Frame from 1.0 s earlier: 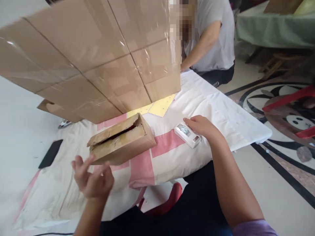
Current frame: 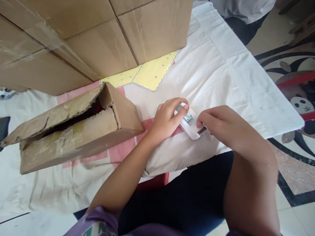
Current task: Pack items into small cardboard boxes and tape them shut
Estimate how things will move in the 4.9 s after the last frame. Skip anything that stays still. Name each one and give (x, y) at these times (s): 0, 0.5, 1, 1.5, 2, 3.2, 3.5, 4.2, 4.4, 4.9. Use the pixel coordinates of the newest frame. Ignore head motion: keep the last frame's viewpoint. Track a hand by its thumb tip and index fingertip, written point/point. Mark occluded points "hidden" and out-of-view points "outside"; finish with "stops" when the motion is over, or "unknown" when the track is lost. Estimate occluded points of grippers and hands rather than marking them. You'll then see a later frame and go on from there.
right hand: (202, 120)/(209, 129) (203, 116)/(215, 128) (200, 117)/(209, 133) (198, 123)/(205, 132) (203, 115)/(205, 128) (204, 114)/(199, 124) (204, 115)/(201, 126) (189, 124)/(194, 118) (191, 123)/(193, 119) (192, 122)/(193, 121)

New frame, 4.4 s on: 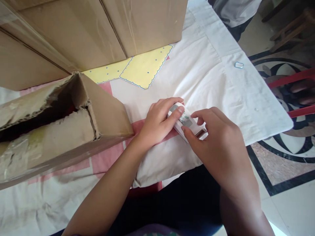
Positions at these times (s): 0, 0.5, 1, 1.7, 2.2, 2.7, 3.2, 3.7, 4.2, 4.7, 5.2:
white tape dispenser: (188, 123) (187, 122) (184, 123) (184, 124) (184, 127) (183, 127) (184, 129) (188, 133) (199, 145) (204, 151) (207, 151)
left hand: (183, 106)/(188, 105) (183, 107)/(188, 104) (183, 106)/(187, 104) (180, 107)/(186, 106) (179, 106)/(185, 108) (177, 106)/(178, 113) (176, 107)/(180, 111) (195, 137)/(202, 127) (198, 133)/(205, 130) (209, 141)/(200, 139) (203, 147)/(202, 137)
right hand: (188, 126)/(190, 121) (189, 125)/(190, 123) (189, 121)/(191, 128) (194, 119)/(193, 129) (193, 121)/(194, 114) (199, 123)/(194, 121) (203, 120)/(190, 122) (218, 137)/(207, 142) (215, 132)/(211, 134) (228, 131)/(219, 157) (208, 129)/(211, 152)

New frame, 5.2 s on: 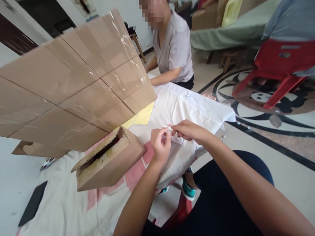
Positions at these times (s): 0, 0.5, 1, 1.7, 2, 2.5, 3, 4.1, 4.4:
left hand: (169, 134)/(169, 131) (175, 135)/(171, 127) (170, 130)/(171, 132) (171, 136)/(171, 129) (171, 135)/(170, 131) (171, 134)/(172, 131) (170, 132)/(172, 130) (177, 141)/(181, 139) (178, 143)/(183, 138)
right hand: (170, 127)/(175, 136) (171, 129)/(173, 135) (171, 130)/(175, 137) (178, 137)/(183, 139) (179, 138)/(184, 140) (183, 140)/(187, 142) (181, 139)/(184, 143) (183, 140)/(186, 144) (186, 141)/(190, 143)

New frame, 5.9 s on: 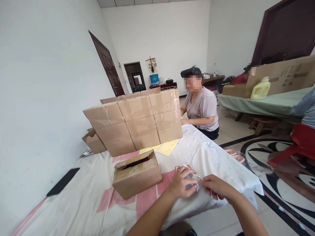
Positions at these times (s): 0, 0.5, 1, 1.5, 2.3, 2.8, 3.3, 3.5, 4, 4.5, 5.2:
white tape dispenser: (194, 182) (193, 180) (190, 177) (191, 181) (195, 183) (196, 182) (191, 174) (192, 168) (190, 168) stops
strip of clear tape: (199, 179) hidden hidden hidden (200, 181) hidden hidden hidden (165, 151) (145, 164) (142, 159)
left hand: (197, 186)/(199, 185) (195, 190)/(203, 183) (195, 187)/(200, 175) (193, 184)/(198, 172) (192, 178)/(195, 176) (195, 183)/(199, 176) (186, 178)/(189, 171) (189, 173)/(191, 166) (161, 149)/(161, 146) (141, 166)/(141, 169) (140, 164)/(136, 167)
right hand: (202, 187)/(206, 191) (204, 187)/(206, 191) (201, 185)/(206, 191) (201, 188)/(204, 191) (202, 185)/(207, 189) (198, 154)/(199, 157) (196, 150)/(196, 154) (196, 149)/(195, 152) (170, 156)/(169, 158) (148, 171)/(146, 158) (146, 167)/(145, 161)

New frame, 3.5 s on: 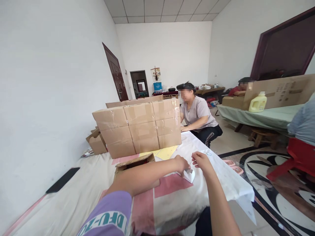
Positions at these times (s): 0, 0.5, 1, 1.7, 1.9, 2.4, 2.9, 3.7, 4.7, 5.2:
worn cardboard box with old tape: (136, 167) (136, 167) (134, 180) (138, 176) (137, 175) (137, 177) (137, 178) (137, 177) (177, 151) (195, 144)
strip of clear tape: hidden (164, 153) (145, 164) (142, 161) (145, 159) (148, 161) (147, 159) (149, 159) hidden hidden
left hand: (185, 178)/(188, 171) (160, 151)/(161, 149) (142, 165)/(141, 168) (140, 165)/(136, 168) (144, 164)/(141, 167) (146, 165)/(144, 166) (146, 165)/(142, 165) (146, 163)/(140, 163) (121, 156)/(118, 161) (123, 180)/(121, 187)
right hand: (192, 154)/(192, 158) (168, 159)/(167, 160) (148, 171)/(146, 159) (145, 169)/(144, 163) (147, 168)/(148, 155) (148, 169)/(149, 157) (148, 169)/(149, 158) (149, 173)/(151, 155) (190, 161)/(194, 152) (194, 151)/(209, 150)

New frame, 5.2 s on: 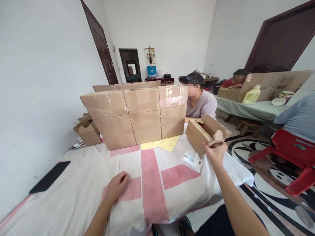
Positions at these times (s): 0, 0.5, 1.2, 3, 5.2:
worn cardboard box with old tape: (205, 135) (201, 135) (196, 135) hidden hidden
open cardboard box with notched flap: (89, 131) (89, 131) (89, 131) (80, 130) (139, 173)
left hand: (129, 174)/(126, 181) (128, 174)/(125, 181) (131, 175)/(129, 181) (81, 138)/(80, 135) unknown

